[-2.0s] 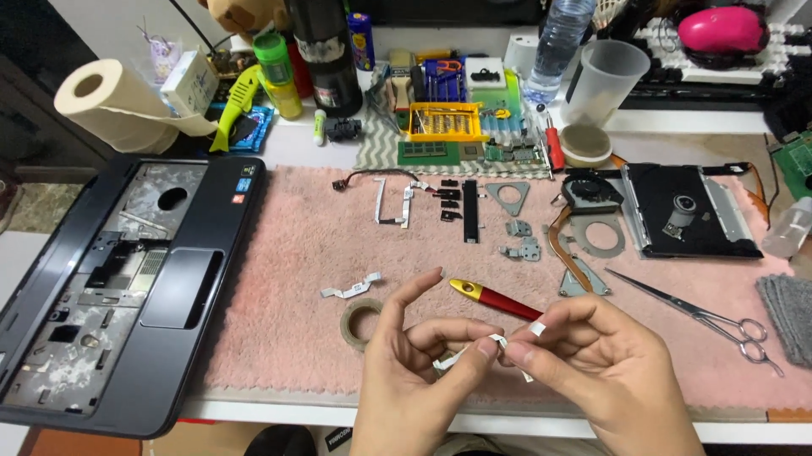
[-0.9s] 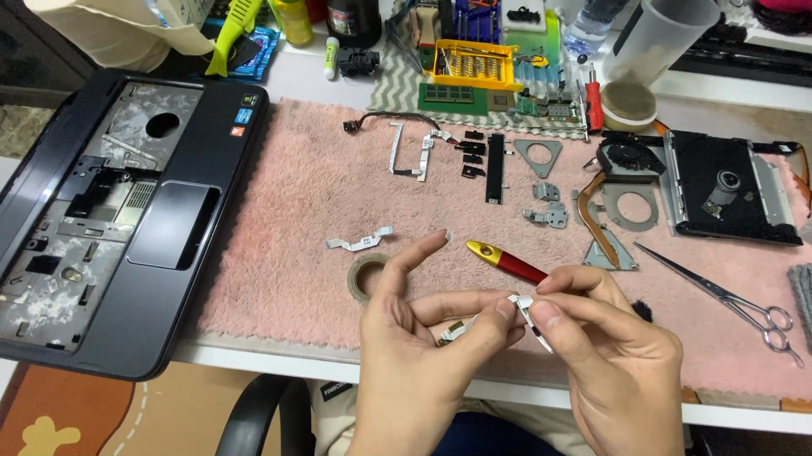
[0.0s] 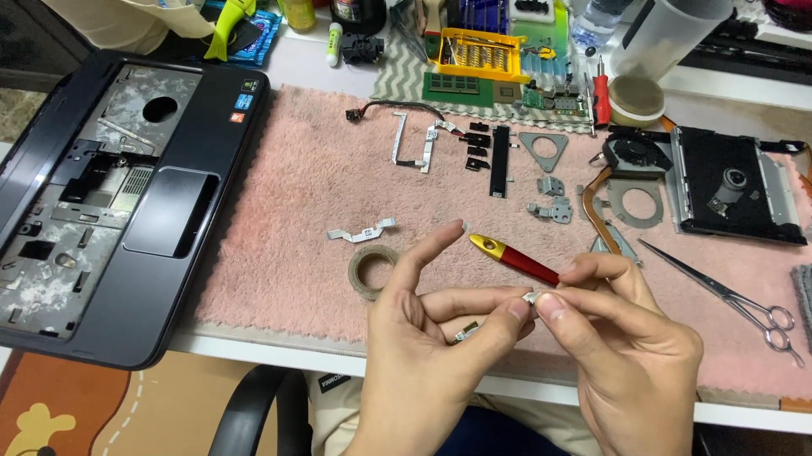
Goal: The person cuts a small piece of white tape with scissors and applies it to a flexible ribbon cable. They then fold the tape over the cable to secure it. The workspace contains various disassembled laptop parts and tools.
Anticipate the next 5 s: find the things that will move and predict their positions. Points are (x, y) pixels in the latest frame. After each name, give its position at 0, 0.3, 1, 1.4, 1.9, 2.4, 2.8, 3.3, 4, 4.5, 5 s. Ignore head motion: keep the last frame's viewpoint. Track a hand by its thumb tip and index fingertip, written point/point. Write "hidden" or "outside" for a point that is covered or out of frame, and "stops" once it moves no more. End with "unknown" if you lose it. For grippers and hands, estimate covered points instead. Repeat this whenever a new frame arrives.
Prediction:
white ribbon cable with small circuit board: (528, 300) (528, 299) (530, 298) (533, 300) (477, 332) (511, 294) (517, 297) (523, 300) (545, 307) (535, 302) (535, 306)
small piece of white tape: (529, 298) (529, 297) (531, 296) (534, 297) (523, 293) (511, 290) (516, 294) (523, 297) (547, 313) (534, 307) hidden
small piece of white tape: (464, 227) (467, 226) (469, 226) (472, 226) (467, 224) (433, 220) (449, 213) (466, 213) (488, 228) (468, 218) (455, 212)
left hand: (521, 307)/(468, 228) (520, 306)/(469, 229) (521, 306)/(472, 230) (525, 309)/(474, 230) (530, 313)/(470, 226) (510, 293)/(434, 218) (523, 304)/(450, 214) (537, 313)/(465, 211) (527, 325)/(484, 230) (533, 328)/(465, 222) (518, 329)/(452, 216)
right hand: (543, 309)/(550, 292) (545, 305)/(552, 291) (546, 305)/(554, 290) (547, 306)/(557, 289) (541, 311)/(551, 294) (521, 319)/(513, 308) (524, 318)/(516, 306) (534, 328)/(524, 313) (578, 342)/(567, 317) (539, 342)/(548, 348) (526, 380)/(534, 346)

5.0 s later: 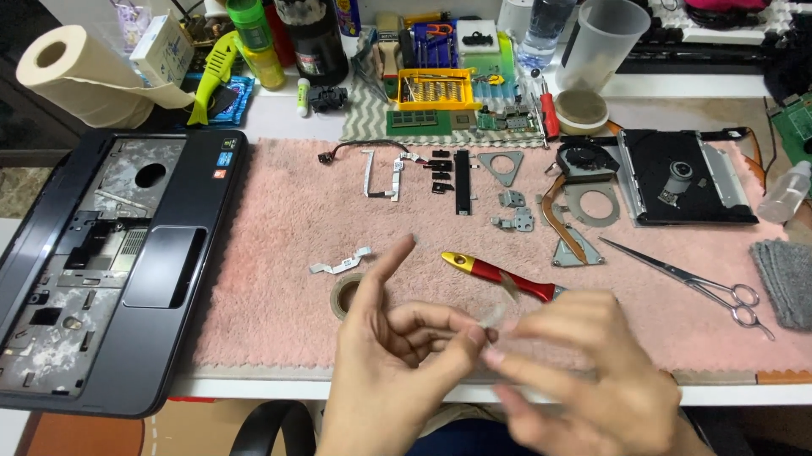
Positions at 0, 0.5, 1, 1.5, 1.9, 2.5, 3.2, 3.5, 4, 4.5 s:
white ribbon cable with small circuit board: (495, 314) (505, 339) (503, 356) (508, 371) (513, 367) (514, 357) (520, 358) (517, 354) (527, 409) (564, 412)
small piece of white tape: (414, 238) (424, 234) (456, 258) (476, 271) (464, 261) (437, 263) (445, 250) (440, 248) (494, 269) (516, 291)
left hand: (479, 337)/(415, 241) (493, 356)/(424, 232) (480, 344)/(455, 258) (491, 370)/(477, 277) (501, 375)/(464, 265) (505, 360)/(439, 263) (506, 354)/(446, 251) (511, 361)/(440, 250) (534, 390)/(489, 269) (542, 404)/(510, 290)
right hand: (491, 383)/(491, 350) (505, 351)/(503, 334) (519, 359)/(518, 360) (523, 367)/(518, 376) (528, 372)/(524, 378) (522, 369)/(519, 371) (536, 359)/(525, 366) (522, 364)/(514, 368) (542, 315)/(519, 293) (525, 308)/(516, 309)

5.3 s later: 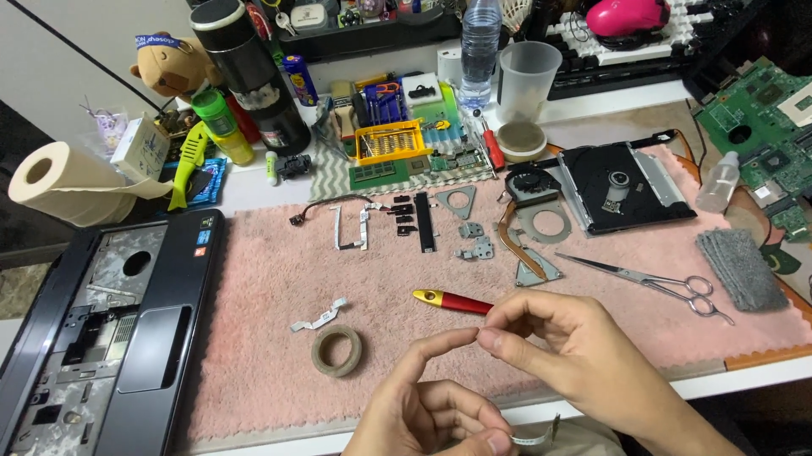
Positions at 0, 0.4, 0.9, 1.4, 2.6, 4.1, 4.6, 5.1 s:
white ribbon cable with small circuit board: (528, 440) (475, 405) (463, 340) (471, 344) (470, 342) (470, 353) (475, 353) (476, 350)
small piece of white tape: (481, 332) (493, 327) (464, 365) (466, 355) (468, 351) (463, 358) (464, 364) (466, 364)
left hand: (509, 445)/(480, 333) (470, 387)/(429, 310) (447, 361)/(402, 311) (459, 368)/(412, 310) (461, 370)/(407, 307) (455, 369)/(401, 313) (456, 370)/(396, 317) (456, 369)/(380, 320)
right hand: (482, 339)/(480, 340) (500, 339)/(498, 339) (476, 372)/(475, 374) (477, 362)/(480, 371) (483, 361)/(476, 360) (477, 371)/(470, 365) (476, 375)/(470, 370) (477, 374)/(475, 370)

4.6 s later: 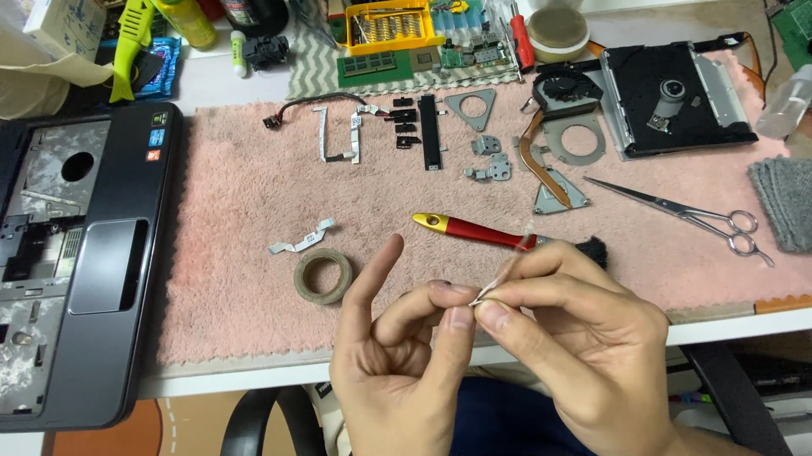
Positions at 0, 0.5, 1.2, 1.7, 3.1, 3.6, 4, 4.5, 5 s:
white ribbon cable with small circuit board: (490, 289) (493, 286) (491, 281) (493, 276) (501, 284) (475, 284) (462, 259) (468, 243) (455, 245)
left hand: (465, 309)/(392, 242) (466, 307)/(373, 245) (473, 311)/(379, 247) (478, 323)/(379, 248) (468, 310)/(373, 229) (461, 306)/(386, 228) (450, 293)/(377, 215) (428, 277)/(420, 260) (432, 268)/(436, 284)
right hand: (489, 314)/(482, 309) (490, 313)/(488, 309) (490, 309)/(494, 310) (491, 315)/(495, 311) (503, 302)/(500, 295) (493, 306)/(483, 295) (490, 288)/(488, 274) (486, 278)/(487, 245) (467, 266)/(470, 253)

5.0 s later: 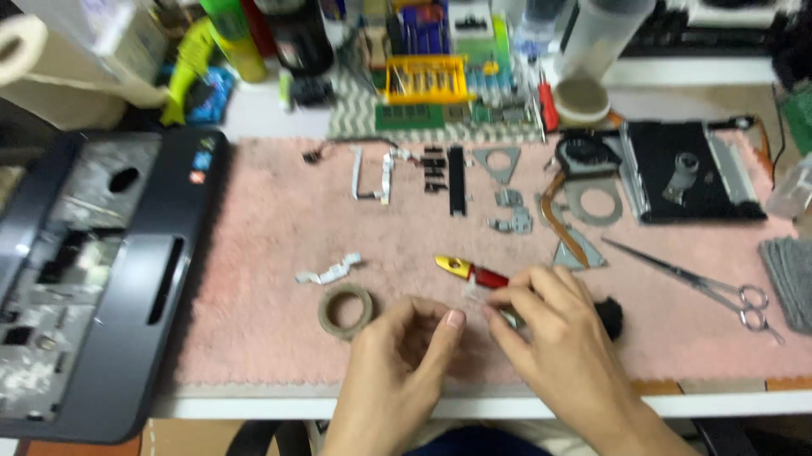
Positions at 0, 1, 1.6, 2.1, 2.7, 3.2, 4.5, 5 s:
white ribbon cable with small circuit board: (478, 293) (504, 336) (503, 339) (511, 369) (514, 335) (527, 346) (525, 364) (509, 355)
left hand: (457, 315)/(459, 330) (469, 348)/(484, 334) (469, 351)/(480, 334) (503, 382)/(499, 385) (488, 364)/(488, 363) (505, 375)/(503, 363) (510, 384)/(505, 383) (503, 378)/(498, 367)
right hand: (488, 314)/(492, 302) (516, 366)/(529, 346) (515, 368)/(520, 345) (528, 372)/(516, 366) (520, 369)/(515, 353) (519, 375)/(527, 371) (522, 380)/(535, 384) (520, 379)/(523, 356)

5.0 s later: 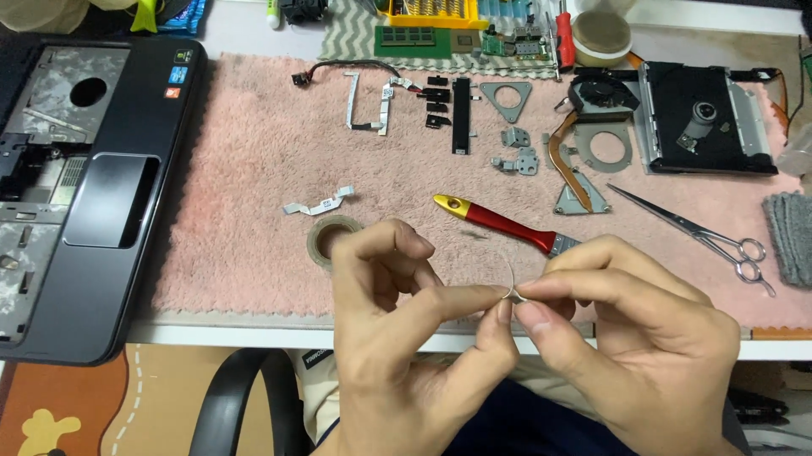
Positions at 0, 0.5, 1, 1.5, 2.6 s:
white ribbon cable with small circuit board: (513, 284) (523, 295) (516, 278) (522, 281) (533, 253)
left hand: (506, 305)/(502, 293) (517, 316)/(512, 308) (503, 309)/(496, 301) (506, 302)/(504, 291) (505, 286)/(497, 272)
right hand: (520, 310)/(526, 287) (523, 316)/(532, 310) (554, 285)/(554, 288) (539, 283)/(536, 272) (515, 276)/(512, 272)

